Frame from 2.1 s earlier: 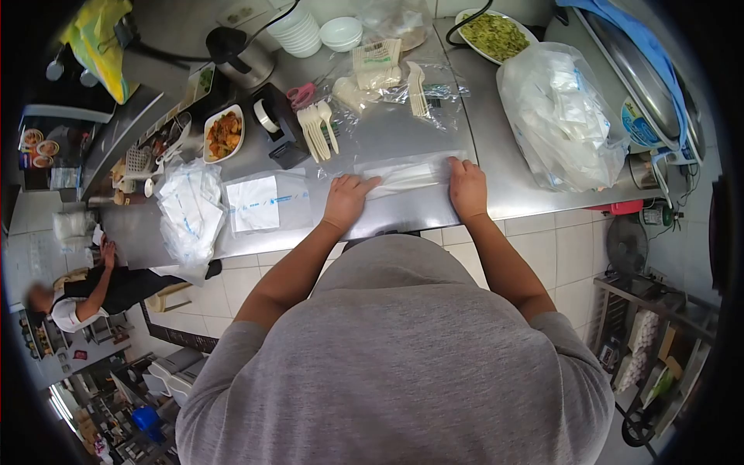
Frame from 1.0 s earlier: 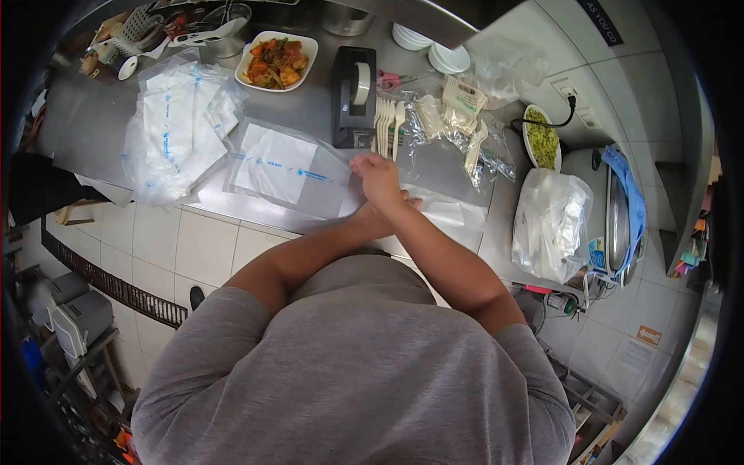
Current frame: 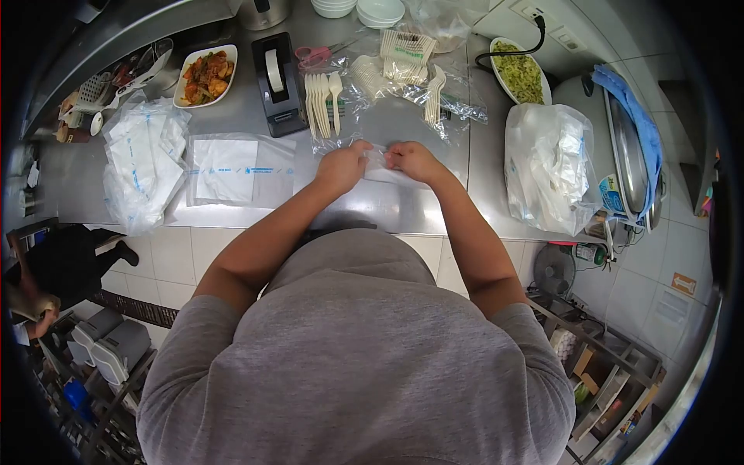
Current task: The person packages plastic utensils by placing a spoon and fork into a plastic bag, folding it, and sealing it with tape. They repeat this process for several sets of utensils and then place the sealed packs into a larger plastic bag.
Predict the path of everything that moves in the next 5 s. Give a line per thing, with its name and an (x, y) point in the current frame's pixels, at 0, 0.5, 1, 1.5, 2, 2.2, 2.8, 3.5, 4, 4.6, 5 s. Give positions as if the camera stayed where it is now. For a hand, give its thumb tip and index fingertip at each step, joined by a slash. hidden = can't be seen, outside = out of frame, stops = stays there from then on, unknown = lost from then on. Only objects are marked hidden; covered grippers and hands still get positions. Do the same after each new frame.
small clear plastic bag with napkin and utensils: (395, 173) (393, 172) (419, 177) (438, 167) (363, 152) (363, 139) (208, 142) (202, 157) (286, 142) (511, 167) (576, 169)
left hand: (364, 157)/(365, 145) (360, 163)/(376, 149) (392, 178)/(405, 152) (414, 199)/(427, 177) (352, 164)/(375, 153) (335, 178)/(350, 143) (190, 162)/(198, 136) (183, 171)/(195, 148) (264, 144)/(284, 129) (424, 175)/(434, 158) (547, 191)/(550, 177)
right hand: (385, 152)/(389, 161) (382, 155)/(387, 155) (479, 172)/(480, 179) (506, 185)/(477, 148) (344, 234)/(336, 226) (352, 187)/(353, 176) (306, 96)/(310, 102) (306, 127)/(309, 134) (277, 166)/(304, 170) (519, 178)/(527, 180) (563, 161)/(571, 155)

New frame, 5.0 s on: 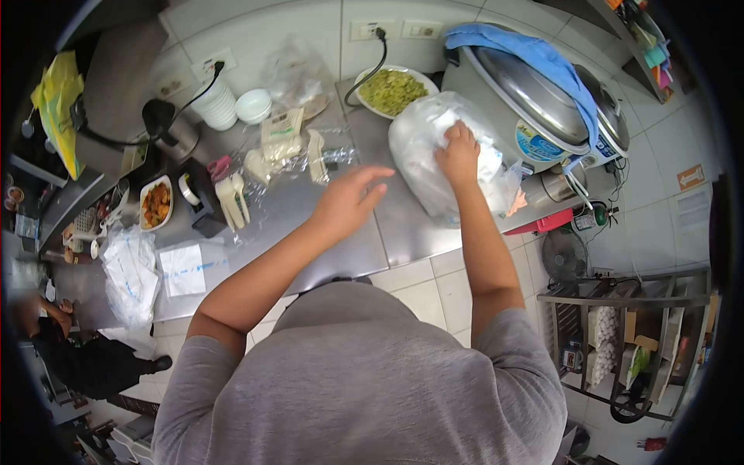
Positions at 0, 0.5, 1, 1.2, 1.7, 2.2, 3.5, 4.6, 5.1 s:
small clear plastic bag with napkin and blue print: (192, 267) (192, 267) (192, 267) (192, 267) (224, 277) (215, 269) (306, 233) stops
cream plastic spoon: (239, 194) (239, 194) (239, 194) (239, 194) (239, 194) (238, 191) (296, 241) (327, 208) (362, 249)
cream plastic fork: hidden hidden hidden hidden hidden hidden (325, 151) (324, 206) (364, 249)
left hand: (383, 185)/(388, 169) (430, 82)/(429, 82) (188, 172)/(190, 166) (213, 263)/(207, 267) (221, 268)/(224, 270) (230, 271)/(229, 257) (272, 214)/(298, 217) (321, 189)/(333, 184) (324, 250)/(327, 235)
right hand: (449, 144)/(453, 133) (494, 175)/(498, 166) (487, 159)/(486, 153) (393, 176)/(389, 173) (241, 258)/(246, 263) (234, 199)/(241, 198) (332, 157)/(334, 158) (368, 219)/(366, 220) (399, 245)/(400, 245)

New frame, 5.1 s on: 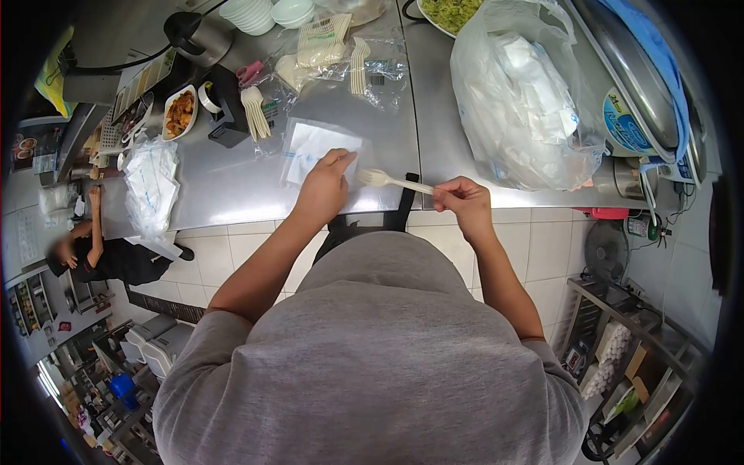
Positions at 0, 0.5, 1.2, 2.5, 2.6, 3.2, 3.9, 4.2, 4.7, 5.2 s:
small clear plastic bag with napkin and blue print: (324, 157) (372, 159) (360, 172) (335, 140) (336, 146) (341, 151) (349, 132) (352, 137) (360, 140) (370, 156)
cream plastic spoon: (395, 181) (377, 161) (354, 168) (354, 168) (354, 168) (354, 168) hidden hidden hidden hidden
cream plastic fork: (398, 181) (379, 161) (356, 168) (356, 168) (356, 168) (356, 168) hidden hidden hidden hidden
left hand: (347, 175)/(354, 158) (401, 177)/(415, 156) (344, 191)/(330, 150) (335, 172)/(319, 134) (335, 173)/(320, 134) (336, 177)/(323, 137) (301, 141)/(302, 140) (307, 135)/(307, 135) (329, 153)/(333, 136) (329, 160)/(333, 138)
right hand: (438, 188)/(439, 188) (421, 168)/(421, 167) (385, 171)/(385, 165) (409, 160)/(410, 159) (415, 167)/(413, 163) (369, 155)/(382, 122) (405, 145)/(406, 142) (411, 131)/(416, 126) (416, 130)/(420, 120) (378, 167)/(394, 142)

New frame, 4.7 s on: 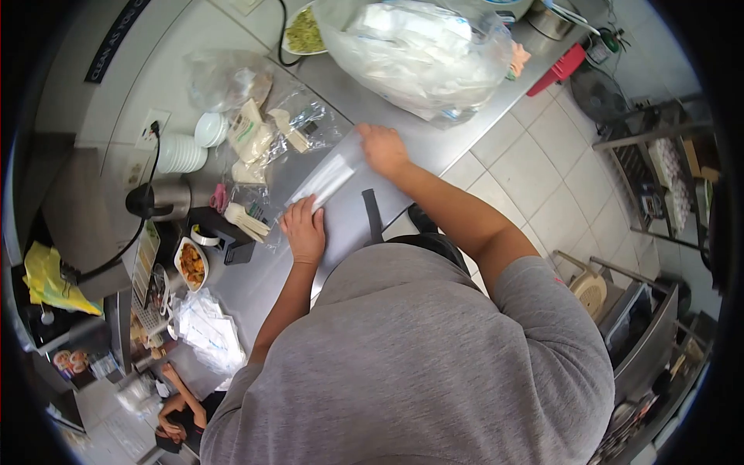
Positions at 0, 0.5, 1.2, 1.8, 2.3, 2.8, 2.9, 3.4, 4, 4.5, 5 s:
small clear plastic bag with napkin and blue print: (327, 181) (332, 182) (318, 181) (326, 177) (307, 196) (306, 198) (312, 197) (316, 195) (316, 196) (275, 209) (241, 235)
left hand: (319, 209)/(311, 194) (324, 214)/(313, 196) (313, 217)/(302, 199) (315, 224)/(307, 210) (311, 224)/(297, 207) (308, 223)/(297, 206) (309, 223)/(298, 206) (309, 222)/(297, 205) (305, 222)/(300, 208) (292, 242)/(295, 225) (260, 261)/(264, 236)
right hand: (364, 139)/(361, 129) (362, 190)/(358, 161) (358, 258)/(362, 264) (212, 244)/(224, 244) (244, 259)/(251, 263) (277, 193)/(291, 194) (287, 195)/(302, 195) (294, 197)/(305, 191) (358, 148)/(366, 136) (245, 195)/(225, 159) (264, 269)/(263, 262)

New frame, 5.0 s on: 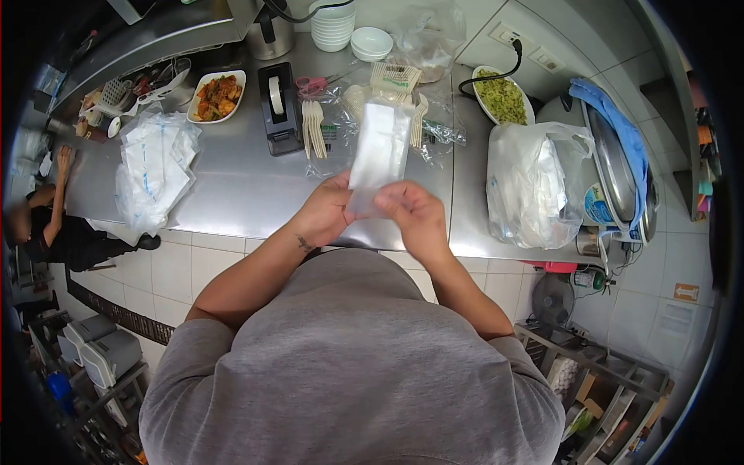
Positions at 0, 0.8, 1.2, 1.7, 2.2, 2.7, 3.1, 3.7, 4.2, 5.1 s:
small clear plastic bag with napkin and blue print: (380, 155) (221, 158) (210, 162) (254, 142) (353, 154) (510, 202) hidden hidden hidden hidden
small clear plastic bag with napkin and blue print: hidden hidden hidden hidden hidden hidden hidden hidden (142, 147) (393, 208)
left hand: (368, 189)/(380, 174) (207, 163)/(218, 151) (197, 163)/(205, 152) (240, 141)/(250, 132) (334, 150)/(354, 139) (486, 220)/(481, 195) (563, 464)/(599, 412) (353, 187)/(355, 169) (159, 143)/(153, 151) (401, 182)/(387, 170)
right hand: (374, 200)/(373, 193) (284, 111)/(286, 120) (281, 150)/(287, 151) (271, 134)/(272, 143) (353, 158)/(367, 160) (512, 207)/(511, 206) (499, 196)/(490, 187) (421, 181)/(416, 172) (373, 178)/(373, 171) (416, 196)/(416, 186)

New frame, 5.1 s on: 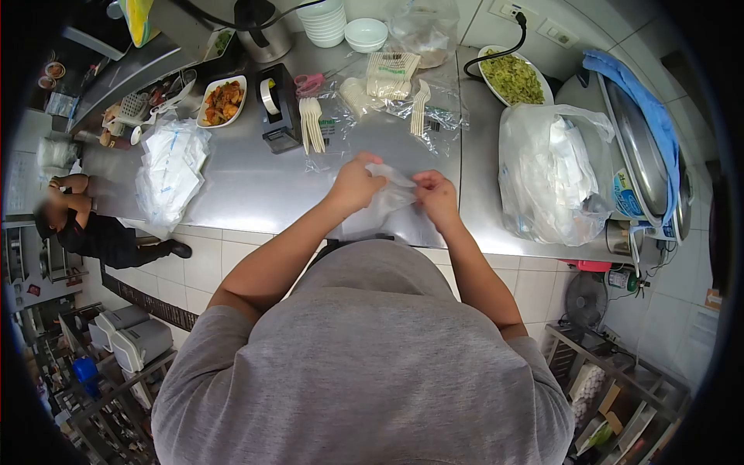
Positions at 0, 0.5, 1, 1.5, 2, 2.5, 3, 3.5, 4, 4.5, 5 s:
small clear plastic bag with napkin and blue print: (384, 200) (390, 186) (390, 186) (390, 186) (390, 186) (390, 186) (392, 191) (392, 186) (399, 190) stops
cream plastic spoon: hidden (314, 112) (372, 134) (448, 166) (460, 163) (465, 186) (452, 197) (451, 192) (390, 186) (390, 199) (390, 199)
cream plastic fork: hidden (431, 106) (457, 133) (444, 143) (463, 161) (467, 187) (454, 197) (452, 192) (393, 186) (392, 199) (392, 199)
left hand: (388, 172)/(377, 161) (319, 119)/(318, 120) (372, 145)/(376, 145) (447, 179)/(452, 181) (463, 167)/(468, 165) (416, 175)/(400, 172) (413, 175)/(403, 175) (404, 162)/(402, 164) (433, 182)/(431, 179) (386, 204)/(377, 169) (385, 205)/(376, 170)
right hand: (414, 187)/(415, 176) (428, 115)/(431, 118) (468, 167)/(470, 166) (456, 197)/(454, 191) (491, 191)/(484, 186) (493, 198)/(492, 196) (478, 201)/(477, 199) (479, 197)/(478, 195) (423, 179)/(423, 179) (426, 169)/(422, 157) (430, 211)/(435, 212)

